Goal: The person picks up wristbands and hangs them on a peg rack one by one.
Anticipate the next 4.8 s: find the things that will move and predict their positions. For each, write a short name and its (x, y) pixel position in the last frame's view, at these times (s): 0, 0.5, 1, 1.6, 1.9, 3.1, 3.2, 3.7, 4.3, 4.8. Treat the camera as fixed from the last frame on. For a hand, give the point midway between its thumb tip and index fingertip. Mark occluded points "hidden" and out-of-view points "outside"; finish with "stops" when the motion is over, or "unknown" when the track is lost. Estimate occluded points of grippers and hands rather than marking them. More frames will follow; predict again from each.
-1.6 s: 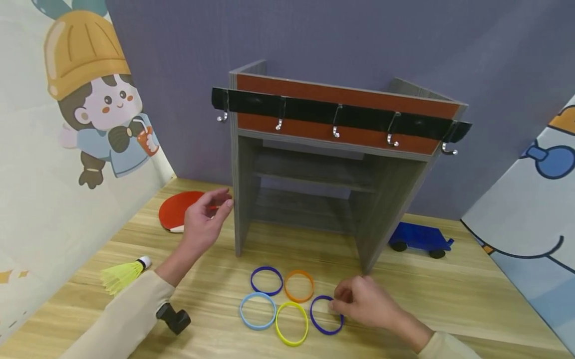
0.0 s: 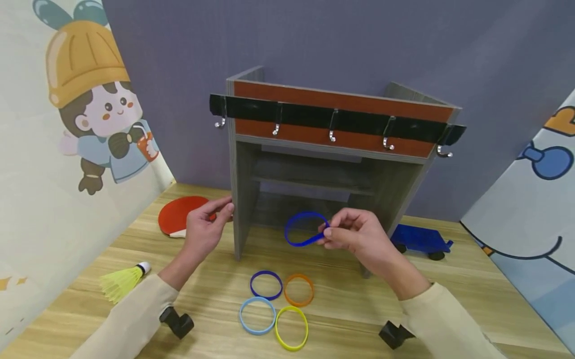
dark blue wristband: (307, 228) (276, 184) (241, 155) (229, 136) (228, 140) stops
right hand: (331, 233) (300, 193) (268, 167) (252, 151) (250, 154) (303, 242) (308, 256) (319, 283) (310, 283) (311, 285)

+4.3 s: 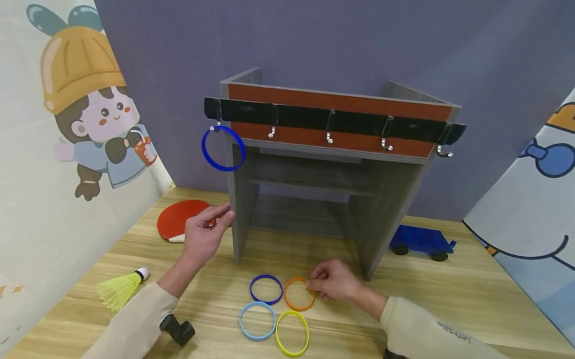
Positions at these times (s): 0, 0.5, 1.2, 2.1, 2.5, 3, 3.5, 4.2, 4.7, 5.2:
orange wristband: (300, 294) (301, 294) (308, 283) (307, 222) (294, 195) (277, 161) (285, 151) (284, 156) (274, 156) (274, 156)
right hand: (311, 286) (312, 288) (323, 276) (330, 231) (319, 206) (305, 175) (306, 164) (303, 169) (310, 195) (308, 268)

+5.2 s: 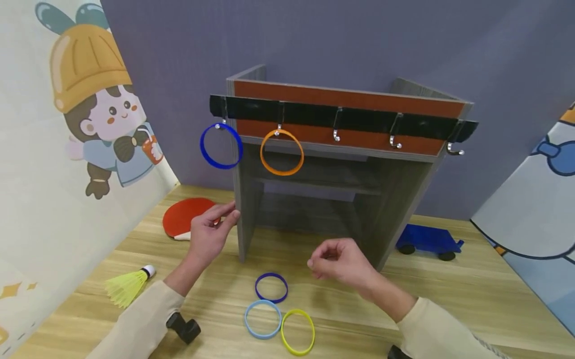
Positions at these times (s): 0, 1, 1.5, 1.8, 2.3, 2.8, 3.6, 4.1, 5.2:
yellow wristband: (297, 332) (297, 332) (298, 332) (298, 334) (304, 328) (309, 302) (324, 243) (333, 208) (340, 158)
right hand: (312, 268) (310, 322) (308, 324) (309, 323) (318, 318) (328, 295) (349, 250) (355, 226) (359, 178)

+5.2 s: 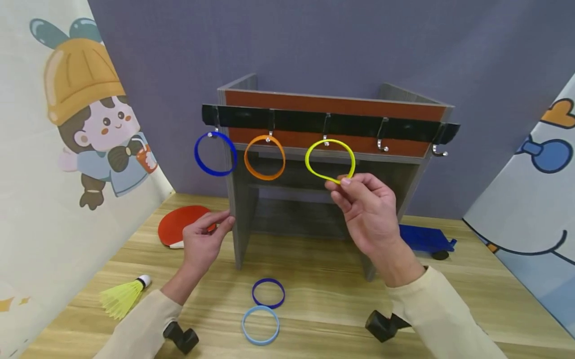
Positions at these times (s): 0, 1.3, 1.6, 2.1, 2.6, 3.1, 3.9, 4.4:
light blue wristband: (261, 325) (261, 325) (261, 325) (261, 325) (261, 325) (261, 323) (278, 336) (293, 331)
right hand: (349, 180) (320, 238) (308, 264) (291, 313) (283, 328) (276, 327) (290, 324) (309, 322)

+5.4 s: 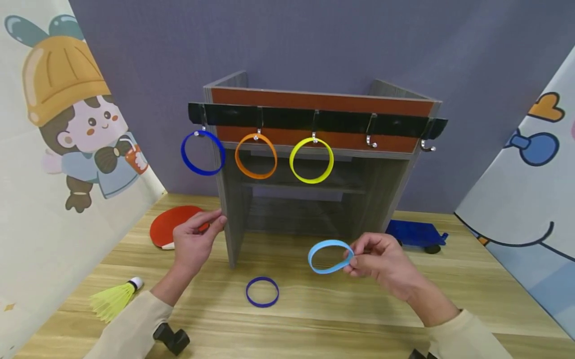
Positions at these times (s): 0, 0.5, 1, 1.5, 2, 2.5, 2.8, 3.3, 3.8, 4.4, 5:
light blue wristband: (331, 257) (364, 212) (378, 183) (384, 159) (373, 163) (369, 167) stops
right hand: (358, 262) (383, 230) (393, 205) (393, 184) (383, 186) (375, 192) (369, 199) (338, 232) (316, 255) (288, 287) (281, 289)

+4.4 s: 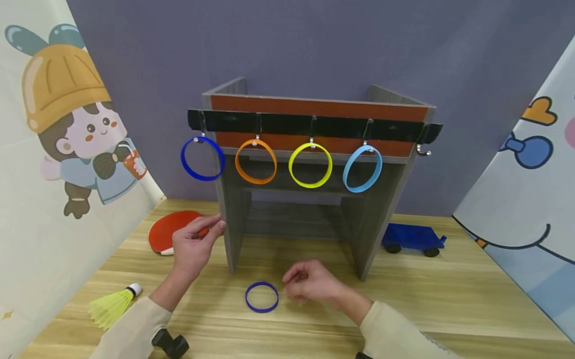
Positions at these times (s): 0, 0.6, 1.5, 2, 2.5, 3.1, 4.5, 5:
dark blue wristband: (261, 297) (262, 298) (266, 299) (273, 292) (279, 267) (314, 229) (424, 164) (416, 168)
right hand: (287, 291) (280, 293) (280, 298) (291, 287) (302, 264) (342, 229) (429, 185) (423, 188)

